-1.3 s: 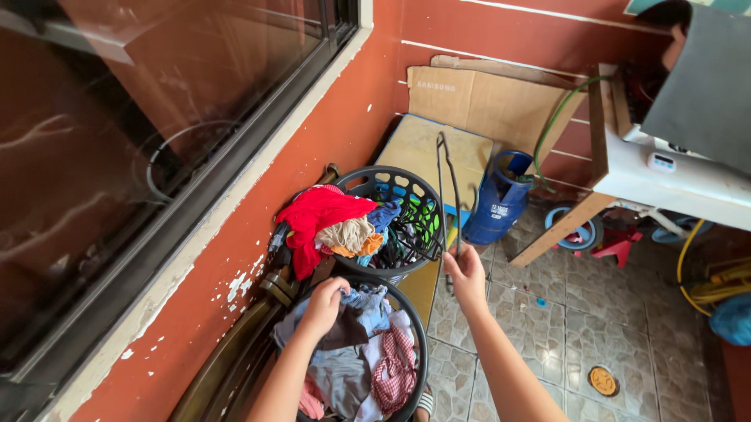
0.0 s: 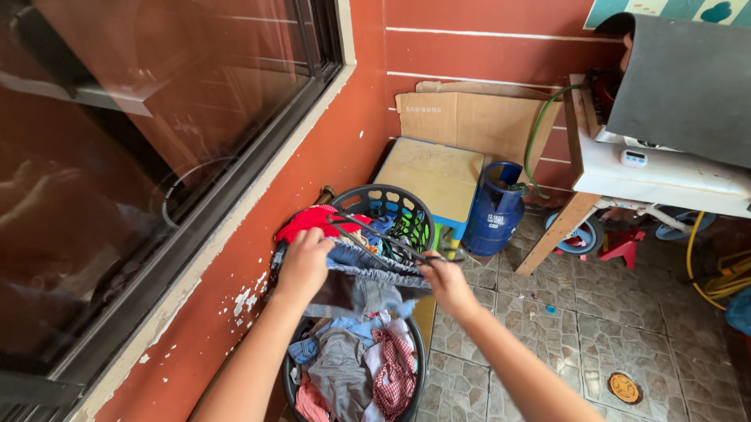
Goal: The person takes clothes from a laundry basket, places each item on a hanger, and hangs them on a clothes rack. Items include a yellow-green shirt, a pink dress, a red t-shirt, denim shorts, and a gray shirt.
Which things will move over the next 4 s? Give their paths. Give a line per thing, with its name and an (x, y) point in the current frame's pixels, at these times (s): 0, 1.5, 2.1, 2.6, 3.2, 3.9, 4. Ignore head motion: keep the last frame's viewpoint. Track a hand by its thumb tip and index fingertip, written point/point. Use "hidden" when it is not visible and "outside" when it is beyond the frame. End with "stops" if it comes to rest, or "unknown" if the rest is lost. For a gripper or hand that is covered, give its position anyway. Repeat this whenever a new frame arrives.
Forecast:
denim shorts with dark pockets: (358, 285) (405, 245) (414, 258) (378, 241) (373, 239) (370, 247) (371, 247)
black plastic hanger: (387, 243) (453, 194) (415, 209) (351, 196) (339, 195) (346, 208) (350, 206)
left hand: (322, 252)/(332, 245) (316, 238)/(311, 227) (385, 241)/(382, 200) (327, 220)/(317, 220) (312, 218)/(306, 224) (319, 231)/(312, 231) (319, 230)/(312, 231)
right hand: (422, 267)/(420, 264) (461, 212)/(468, 217) (433, 223)/(434, 220) (464, 233)/(466, 227) (447, 240)/(444, 225) (450, 213)/(447, 191) (439, 213)/(438, 190)

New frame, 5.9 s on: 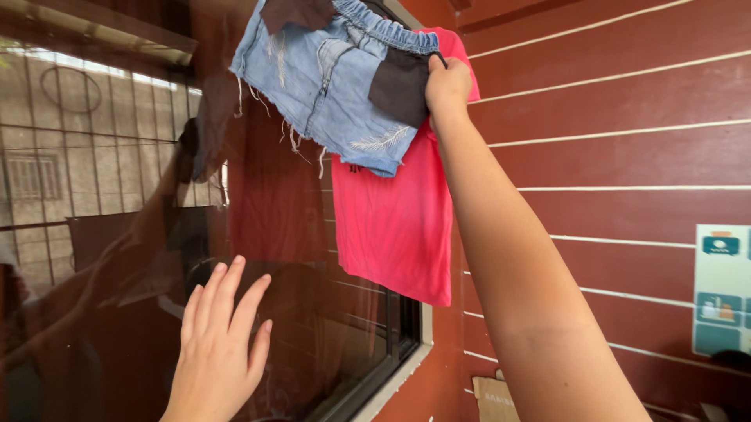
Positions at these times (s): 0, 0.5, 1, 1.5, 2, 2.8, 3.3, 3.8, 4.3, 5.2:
denim shorts with dark pockets: (334, 80) (305, 58) (315, 61) (304, 59) (353, 89) (381, 153) hidden hidden hidden hidden
black plastic hanger: (381, 12) (384, 6) (386, 1) outside (376, 13) hidden hidden hidden hidden hidden
left hand: (267, 322)/(263, 275) (246, 316)/(246, 273) (236, 320)/(234, 276) (239, 325)/(239, 277) (275, 345)/(278, 297) outside/(343, 401) outside outside outside outside
right hand: (434, 56)/(433, 64) (412, 34)/(405, 43) (423, 40)/(416, 47) (404, 39)/(398, 43) (418, 97)/(426, 89) (445, 324)/(441, 323) outside outside outside outside

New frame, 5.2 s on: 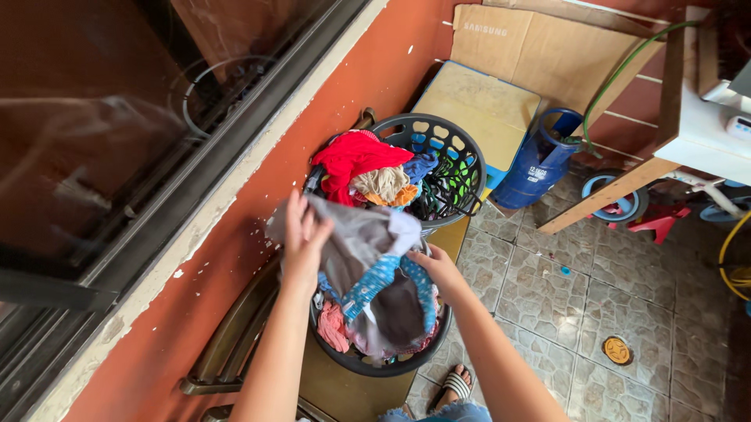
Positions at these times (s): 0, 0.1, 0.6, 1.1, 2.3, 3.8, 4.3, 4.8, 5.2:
gray shirt with blue collar: (370, 275) (388, 298) (398, 291) (375, 256) (396, 271) (391, 248) (391, 224) (417, 214) (448, 208)
black plastic hanger: (458, 197) (458, 197) (458, 197) (458, 197) (448, 196) (535, 137) (428, 198) (449, 172) (463, 160)
left hand: (328, 220)/(297, 193) (362, 250)/(338, 215) (383, 272)/(373, 249) (312, 221)/(318, 208) (353, 247)/(363, 239) (375, 180)/(384, 169) (362, 157)/(382, 141) (329, 149)/(340, 144) (375, 175)/(380, 147)
right hand: (412, 255)/(409, 251) (412, 254)/(408, 252) (409, 257)/(410, 227) (452, 249)/(453, 235) (457, 204)/(461, 195) (497, 182)/(485, 172) (423, 213)/(414, 217) (468, 190)/(464, 186) (487, 172)/(499, 168)

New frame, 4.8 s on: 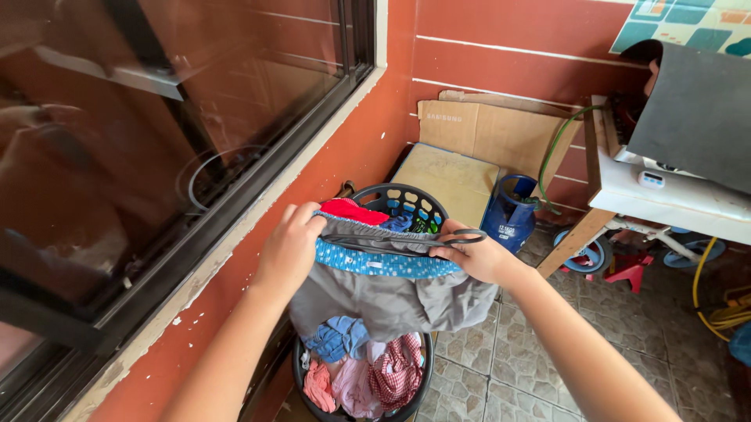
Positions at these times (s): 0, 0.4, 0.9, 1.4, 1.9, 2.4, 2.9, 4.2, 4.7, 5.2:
gray shirt with blue collar: (387, 279) (413, 272) (416, 274) (392, 265) (373, 271) (381, 221) (373, 198) outside outside outside
black plastic hanger: (405, 243) (419, 231) (451, 217) (411, 196) (388, 200) (392, 154) (370, 119) outside outside outside
left hand: (313, 231)/(322, 226) (352, 249)/(355, 226) (369, 237)/(372, 235) (337, 230)/(340, 220) (347, 224)/(345, 209) (310, 189)/(305, 174) (288, 145)/(280, 134) outside outside outside
right hand: (436, 254)/(433, 251) (453, 237)/(463, 232) (475, 239)/(466, 220) (467, 221)/(459, 199) (435, 202)/(434, 194) (451, 154)/(449, 147) (463, 125)/(460, 114) outside outside outside

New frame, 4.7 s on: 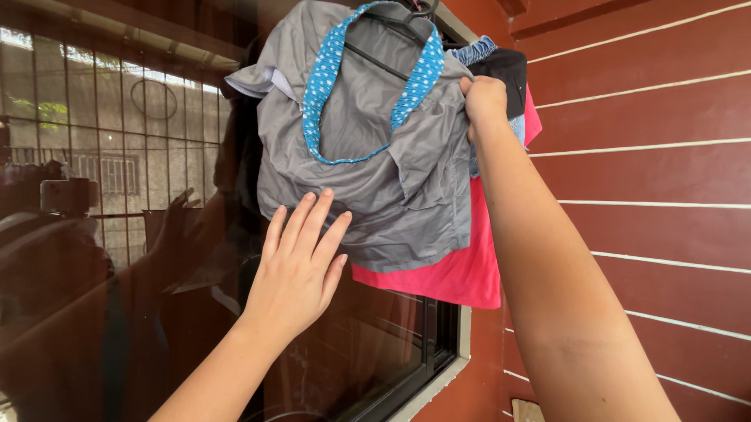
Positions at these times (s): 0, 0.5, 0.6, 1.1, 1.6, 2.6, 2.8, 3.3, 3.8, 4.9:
gray shirt with blue collar: (364, 141) (403, 159) (423, 156) (437, 199) (385, 260) stops
black plastic hanger: (393, 33) (413, 55) (426, 67) stops
left hand: (343, 257)/(346, 213) (332, 277)/(343, 240) (336, 284)/(350, 246) (346, 386)/(365, 344) outside outside outside outside outside outside
right hand: (462, 78)/(455, 78) (497, 88)/(502, 88) (502, 111)/(513, 106) (524, 274)/(523, 278) outside outside outside outside outside outside

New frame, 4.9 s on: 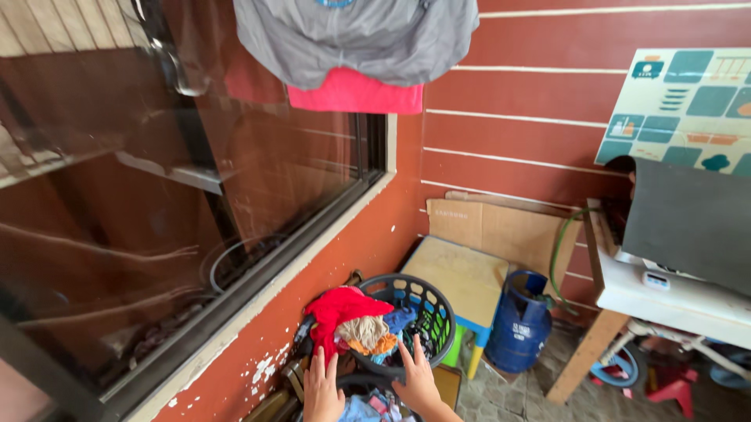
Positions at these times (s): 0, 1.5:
left hand: (340, 391)/(334, 349) (294, 128)/(287, 62)
right hand: (395, 385)/(401, 341) (480, 63)/outside

